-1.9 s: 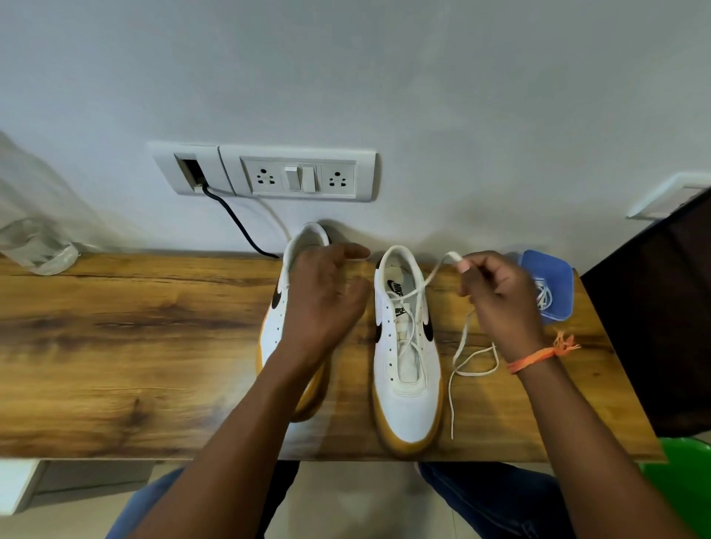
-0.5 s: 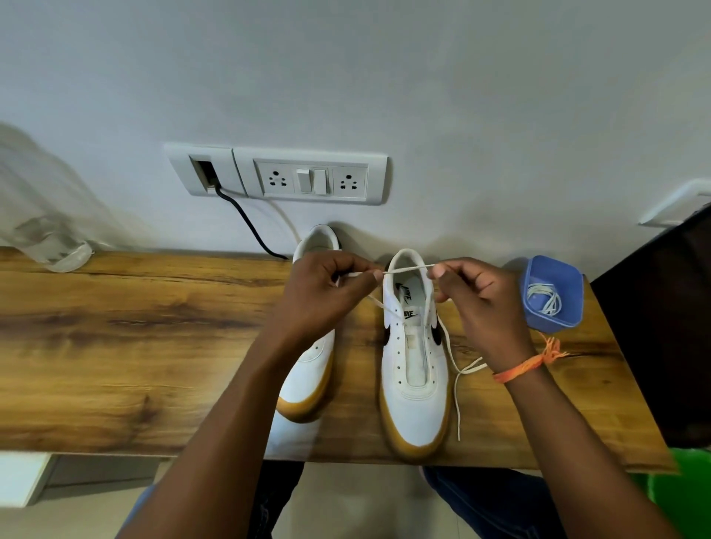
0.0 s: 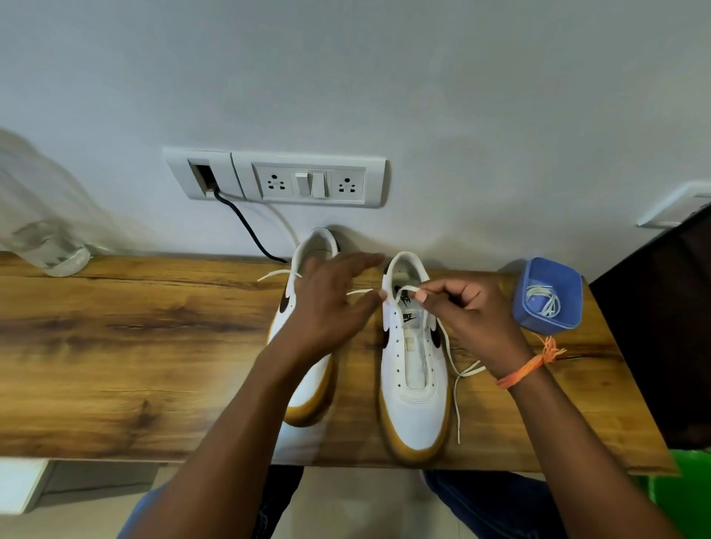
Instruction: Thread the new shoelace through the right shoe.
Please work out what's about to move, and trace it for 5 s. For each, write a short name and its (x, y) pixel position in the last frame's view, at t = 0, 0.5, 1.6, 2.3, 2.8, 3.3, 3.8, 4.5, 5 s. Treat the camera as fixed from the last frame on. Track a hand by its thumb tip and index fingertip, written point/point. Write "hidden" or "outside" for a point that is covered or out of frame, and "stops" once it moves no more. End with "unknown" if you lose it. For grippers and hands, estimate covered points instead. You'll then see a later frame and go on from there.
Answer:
white shoelace: (412, 290) (408, 314) (416, 323) (410, 316) (405, 319) (492, 341) (492, 340) (499, 341) (498, 342)
white sneaker with gum sole: (414, 359) (414, 359) (414, 359) (414, 359) (414, 359) (414, 359) (414, 359) (416, 360) (406, 345)
left hand: (382, 292)/(384, 261) (403, 319)/(400, 317) (402, 327)/(392, 328) (386, 312)/(394, 322) (390, 314)/(391, 308) (386, 322)/(389, 305) (385, 320)/(390, 309) (418, 353)/(396, 343) (394, 339)/(381, 338)
right hand: (418, 291)/(413, 292) (408, 314)/(404, 317) (427, 301)/(424, 272) (423, 309)/(417, 287) (407, 321)/(405, 313) (415, 316)/(412, 317) (401, 317)/(399, 310) (426, 313)/(420, 315) (422, 349)/(418, 353)

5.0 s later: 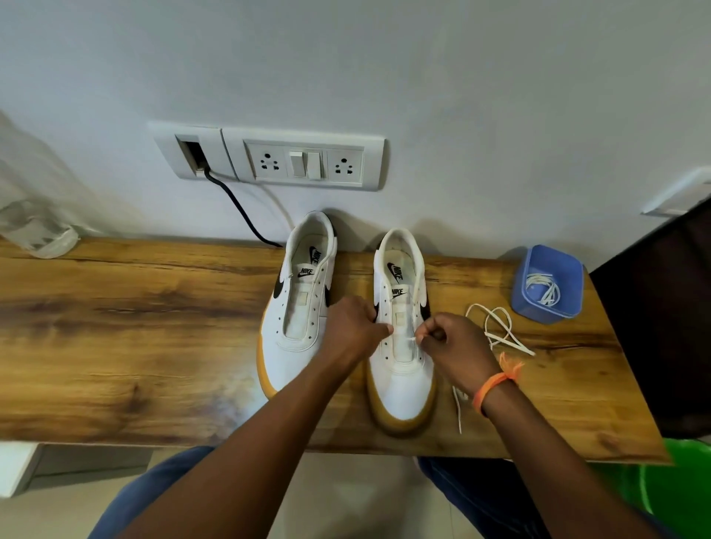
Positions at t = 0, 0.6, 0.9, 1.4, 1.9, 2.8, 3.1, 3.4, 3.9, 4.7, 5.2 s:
white shoelace: (497, 330) (486, 332) (484, 334) (484, 334) (486, 333) (489, 333) (489, 333) (479, 336) (480, 345) (392, 362) (367, 354)
left hand: (391, 326)/(377, 325) (378, 363)/(378, 359) (377, 360)/(381, 359) (377, 358)/(381, 354) (374, 354)/(381, 361) (383, 360)/(378, 362) (374, 357)/(371, 360) (310, 309)/(307, 306) (307, 299)/(302, 308) (327, 316)/(329, 326) (228, 284)/(232, 288)
right hand: (419, 336)/(415, 340) (406, 356)/(402, 352) (397, 359)/(389, 357) (396, 359)/(389, 357) (397, 360)/(392, 356) (394, 355)/(390, 353) (391, 355)/(389, 349) (391, 360)/(390, 353) (408, 371)/(400, 354) (395, 370)/(393, 363) (395, 371)/(393, 363)

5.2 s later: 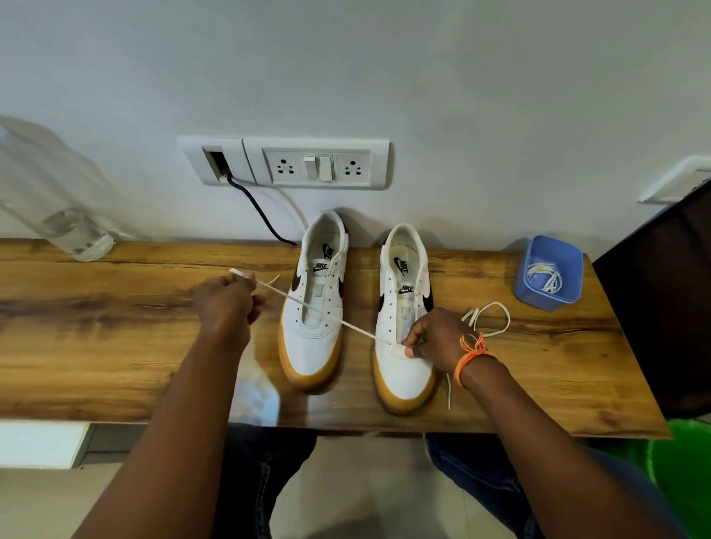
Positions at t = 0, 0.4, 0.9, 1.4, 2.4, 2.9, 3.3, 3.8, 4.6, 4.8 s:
white shoelace: (378, 338) (400, 346) (452, 310) (457, 275) (350, 258) (349, 262) (353, 300) (343, 303) (336, 315) (335, 314)
left hand: (252, 278)/(256, 281) (377, 338)/(375, 328) (437, 329)/(439, 320) (381, 291)/(382, 271) (271, 227)/(263, 203) (407, 291)/(412, 296) (327, 297)/(327, 291) (432, 323)/(430, 311) (406, 327)/(410, 325) (399, 334)/(412, 337)
right hand: (404, 354)/(403, 347) (410, 357)/(409, 341) (460, 282)/(454, 281) (511, 246)/(502, 245) (453, 284)/(449, 286) (435, 291)/(427, 290) (447, 309)/(442, 304) (429, 319)/(426, 310) (434, 338)/(435, 333) (434, 343)/(435, 339)

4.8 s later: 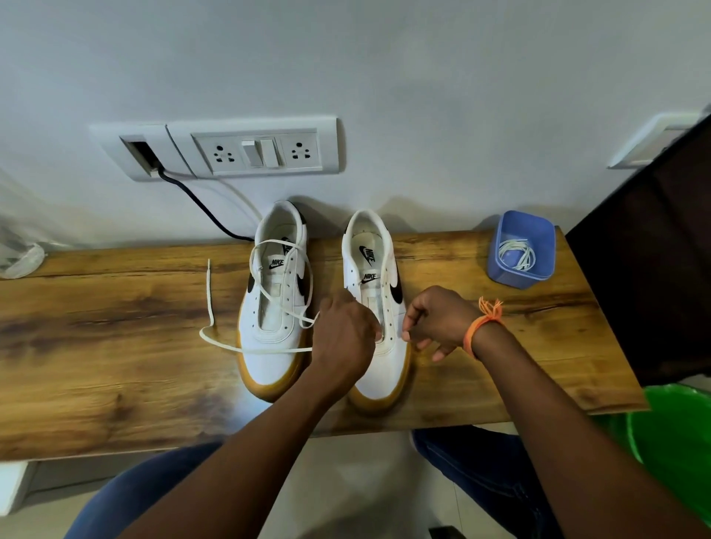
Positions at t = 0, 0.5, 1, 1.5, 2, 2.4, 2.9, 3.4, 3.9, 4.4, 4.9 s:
white shoelace: (297, 315) (302, 318) (302, 320) (307, 328) (345, 331) (339, 336) (375, 335) (376, 337) (381, 341) (404, 341) (384, 342)
left hand: (368, 329)/(382, 331) (381, 340)/(385, 337) (382, 336)/(384, 339) (380, 384)/(387, 352) (366, 448)/(373, 377) (369, 448)/(374, 376) (376, 422)/(382, 355) (374, 464)/(376, 383) (373, 453)/(377, 378) (383, 410)/(385, 367) (348, 337)/(347, 353)
right hand: (405, 337)/(406, 332) (403, 348)/(403, 340) (403, 348)/(402, 342) (402, 346)/(405, 355) (515, 332)/(528, 339) (398, 345)/(403, 354) (482, 339)/(485, 333) (435, 340)/(431, 346) (393, 344)/(400, 352) (432, 326)/(441, 322) (395, 344)/(400, 347)

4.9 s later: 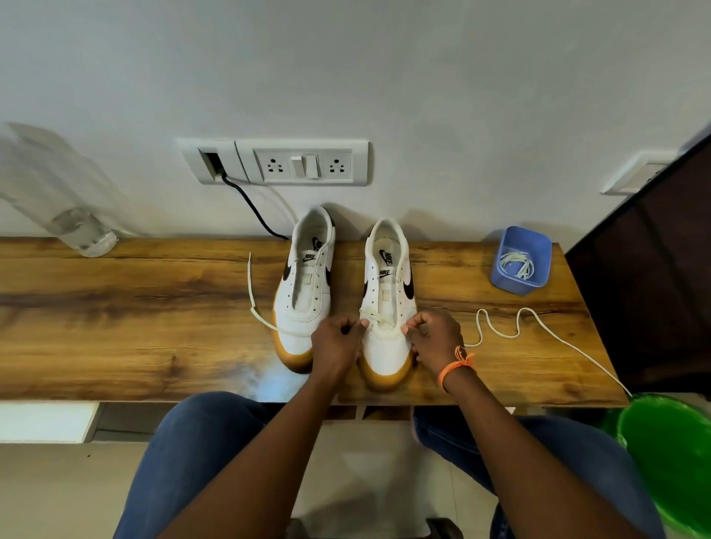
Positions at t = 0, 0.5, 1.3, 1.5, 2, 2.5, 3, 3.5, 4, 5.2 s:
white shoelace: (394, 327) (390, 328) (437, 277) (479, 193) (524, 74) (515, 102) (411, 340) (385, 335) (371, 331) hidden
left hand: (365, 320)/(364, 333) (331, 323)/(329, 339) (351, 198)/(365, 204) (375, 82)/(404, 87) outside outside (350, 299)/(341, 305) (352, 322)/(350, 331) (315, 311)/(322, 314) unknown
right hand: (403, 331)/(408, 333) (418, 331)/(418, 338) (487, 198)/(470, 205) (541, 62)/(520, 73) outside outside (419, 293)/(433, 317) (377, 325)/(396, 341) (381, 329)/(394, 331) unknown

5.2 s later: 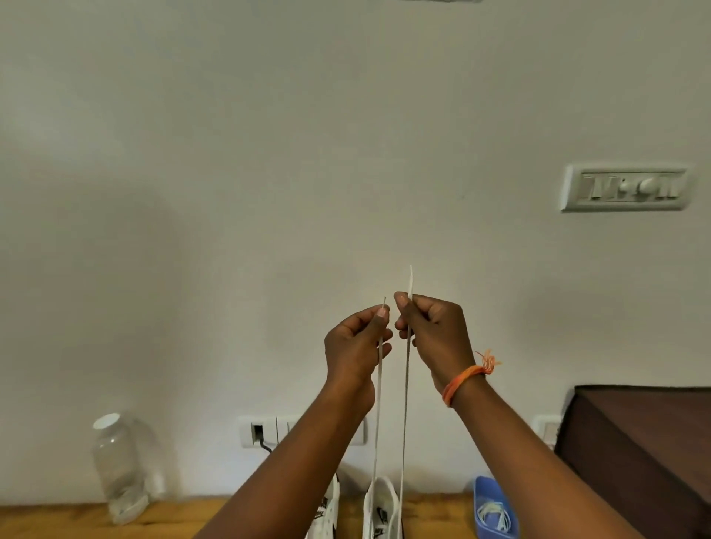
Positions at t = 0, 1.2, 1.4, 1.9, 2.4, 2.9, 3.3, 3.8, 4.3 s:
white shoelace: (407, 389) outside outside outside outside outside outside stops
left hand: (385, 312)/(385, 310) outside outside outside outside outside outside outside outside
right hand: (401, 296)/(394, 318) outside outside outside outside outside outside outside outside

